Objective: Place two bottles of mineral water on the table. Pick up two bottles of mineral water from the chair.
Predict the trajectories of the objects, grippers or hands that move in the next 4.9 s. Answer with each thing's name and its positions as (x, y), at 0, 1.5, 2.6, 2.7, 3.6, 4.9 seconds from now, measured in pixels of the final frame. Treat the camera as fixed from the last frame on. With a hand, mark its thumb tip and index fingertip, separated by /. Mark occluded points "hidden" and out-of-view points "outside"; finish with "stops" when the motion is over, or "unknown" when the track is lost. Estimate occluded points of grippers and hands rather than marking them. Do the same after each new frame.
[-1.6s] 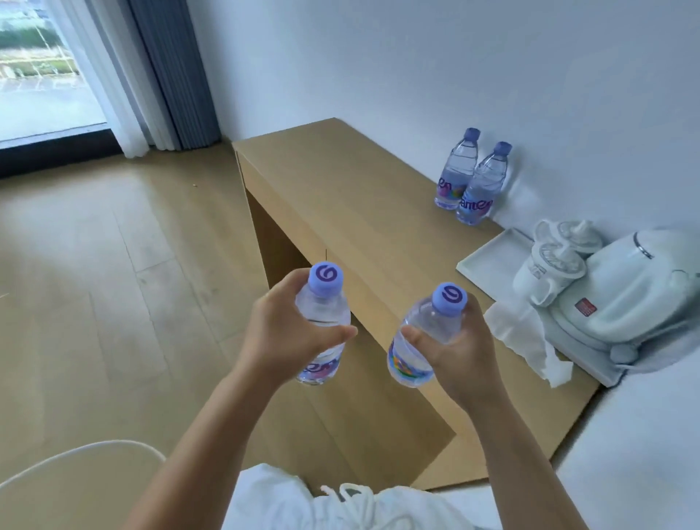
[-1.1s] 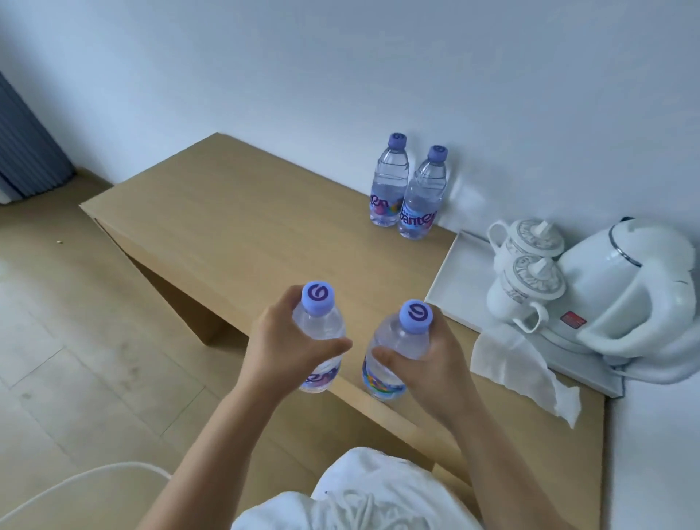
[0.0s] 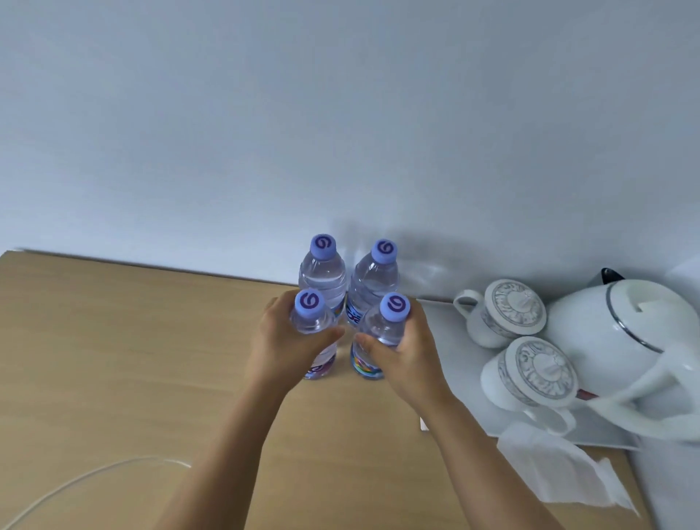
left hand: (343, 332)/(322, 304) outside outside outside outside outside

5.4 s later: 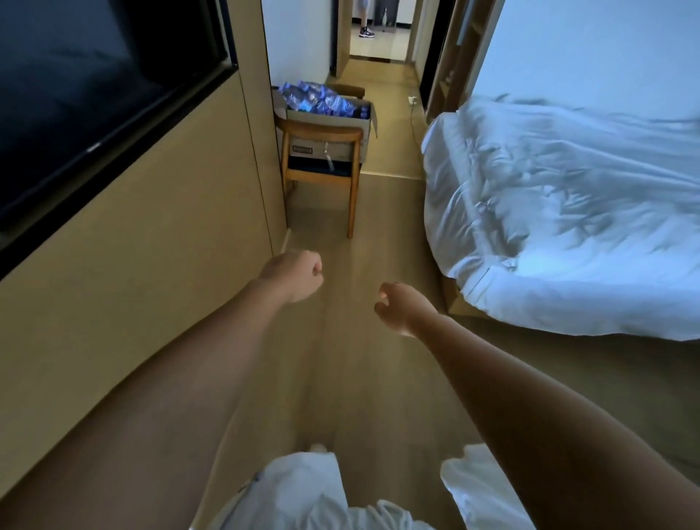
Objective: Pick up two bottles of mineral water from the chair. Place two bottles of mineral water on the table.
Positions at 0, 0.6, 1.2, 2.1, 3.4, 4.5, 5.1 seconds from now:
water bottle with blue Ganten label: hidden hidden (336, 102) (336, 102) (328, 80) (316, 99) (323, 100)
left hand: (318, 270)/(319, 271) (327, 171)/(328, 175) (334, 112)/(332, 116) (320, 86)/(319, 90) (340, 70)/(323, 62) (317, 83)/(309, 87) (324, 83)/(316, 88)
right hand: (377, 300)/(379, 288) (367, 188)/(369, 185) (368, 124)/(367, 127) (338, 86)/(340, 82) (324, 67)/(319, 65) (312, 90)/(314, 85) (323, 85)/(320, 78)

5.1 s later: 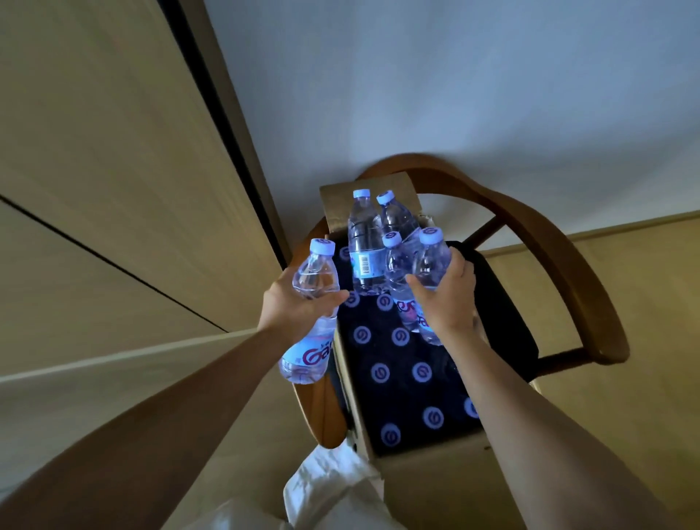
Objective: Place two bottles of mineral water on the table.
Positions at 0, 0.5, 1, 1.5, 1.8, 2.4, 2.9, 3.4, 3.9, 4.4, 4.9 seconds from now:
water bottle with blue Ganten label: (311, 313) (50, 483) outside outside outside outside outside hidden hidden hidden hidden
water bottle with blue Ganten label: (433, 284) (190, 442) outside outside outside outside outside hidden hidden hidden hidden
left hand: (344, 293)/(318, 280) (71, 453)/(56, 429) outside outside outside outside outside unknown
right hand: (408, 275)/(449, 251) (173, 436)/(186, 410) outside outside outside outside outside unknown

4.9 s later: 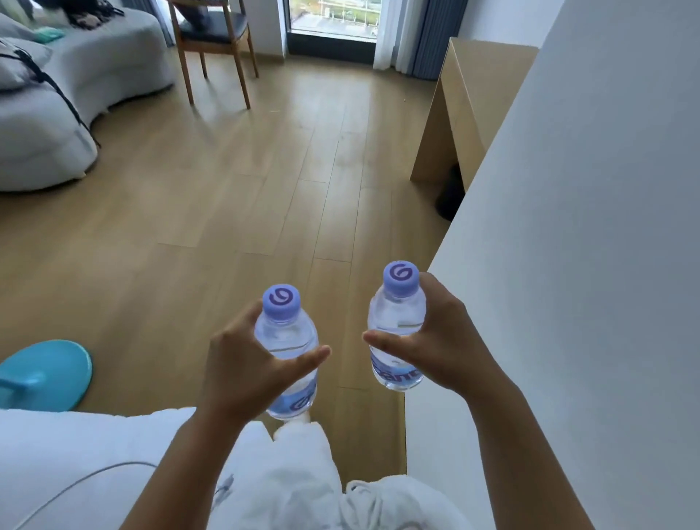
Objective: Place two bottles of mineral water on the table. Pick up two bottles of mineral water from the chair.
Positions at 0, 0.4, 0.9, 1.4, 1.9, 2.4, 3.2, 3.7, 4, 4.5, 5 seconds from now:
water bottle with blue Ganten label: (287, 353) (311, 145) (347, 79) (415, 31) (507, 47) (557, 45) (553, 19) hidden hidden hidden hidden
water bottle with blue Ganten label: (397, 326) (368, 106) (393, 50) (469, 2) (532, 23) (568, 17) (559, 31) hidden hidden hidden hidden
left hand: (342, 353)/(297, 314) (338, 140)/(320, 122) (365, 67)/(355, 70) (432, 28)/(423, 19) (519, 56)/(521, 45) (567, 59)/(573, 41) (536, 67)/(549, 76) (405, 163)/(415, 181) (381, 215)/(393, 234) (393, 401)/(411, 454) outside
right hand: (360, 331)/(384, 288) (357, 160)/(378, 132) (387, 104)/(407, 91) (460, 49)/(476, 43) (517, 73)/(538, 71) (550, 67)/(572, 60) (512, 104)/(518, 113) (364, 174)/(355, 191) (331, 211)/(322, 232) (321, 377)/(299, 426) outside

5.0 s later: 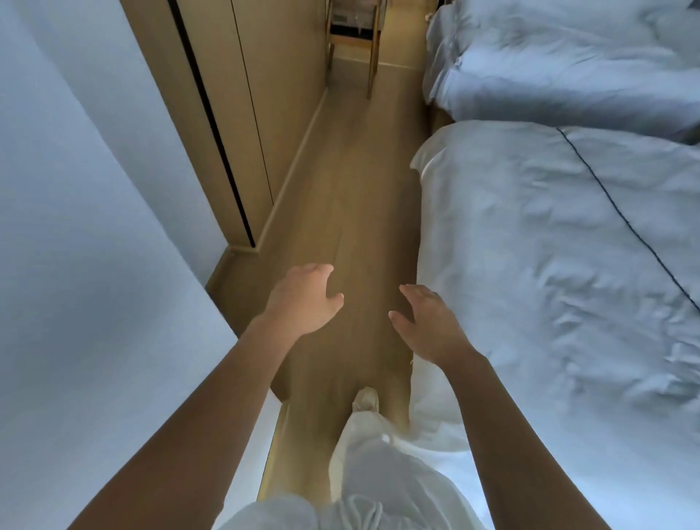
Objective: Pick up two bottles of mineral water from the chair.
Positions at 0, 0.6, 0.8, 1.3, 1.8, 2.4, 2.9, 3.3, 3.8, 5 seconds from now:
left hand: (342, 289)/(330, 261) (359, 132)/(348, 116) (357, 103)/(347, 91) (349, 45)/(343, 39) (369, 10)/(362, 7) outside outside outside outside outside
right hand: (391, 307)/(401, 280) (393, 152)/(398, 144) (388, 121)/(391, 122) (371, 59)/(377, 54) (385, 23)/(389, 19) outside outside outside outside outside

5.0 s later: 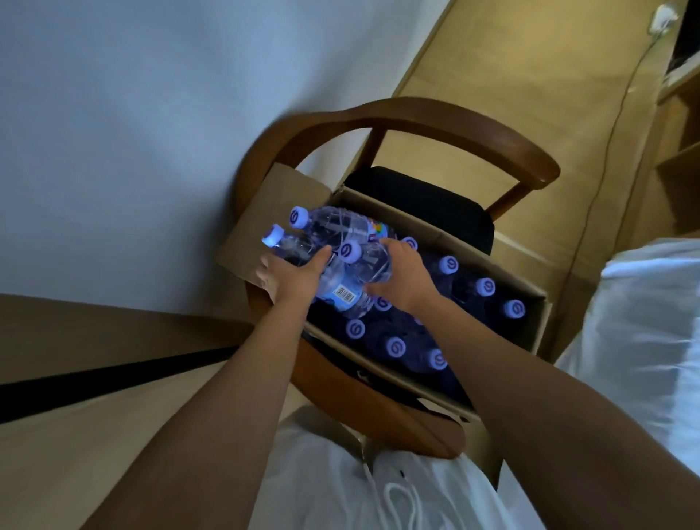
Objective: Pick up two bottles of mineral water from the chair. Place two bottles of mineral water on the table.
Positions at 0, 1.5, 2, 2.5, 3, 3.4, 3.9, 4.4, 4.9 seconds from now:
water bottle with blue barcode label: (318, 272) outside hidden hidden hidden hidden hidden hidden hidden
water bottle with pink and purple label: (372, 266) outside outside hidden hidden hidden hidden hidden hidden
left hand: (328, 247)/(273, 251) outside unknown
right hand: (363, 285)/(379, 242) outside unknown

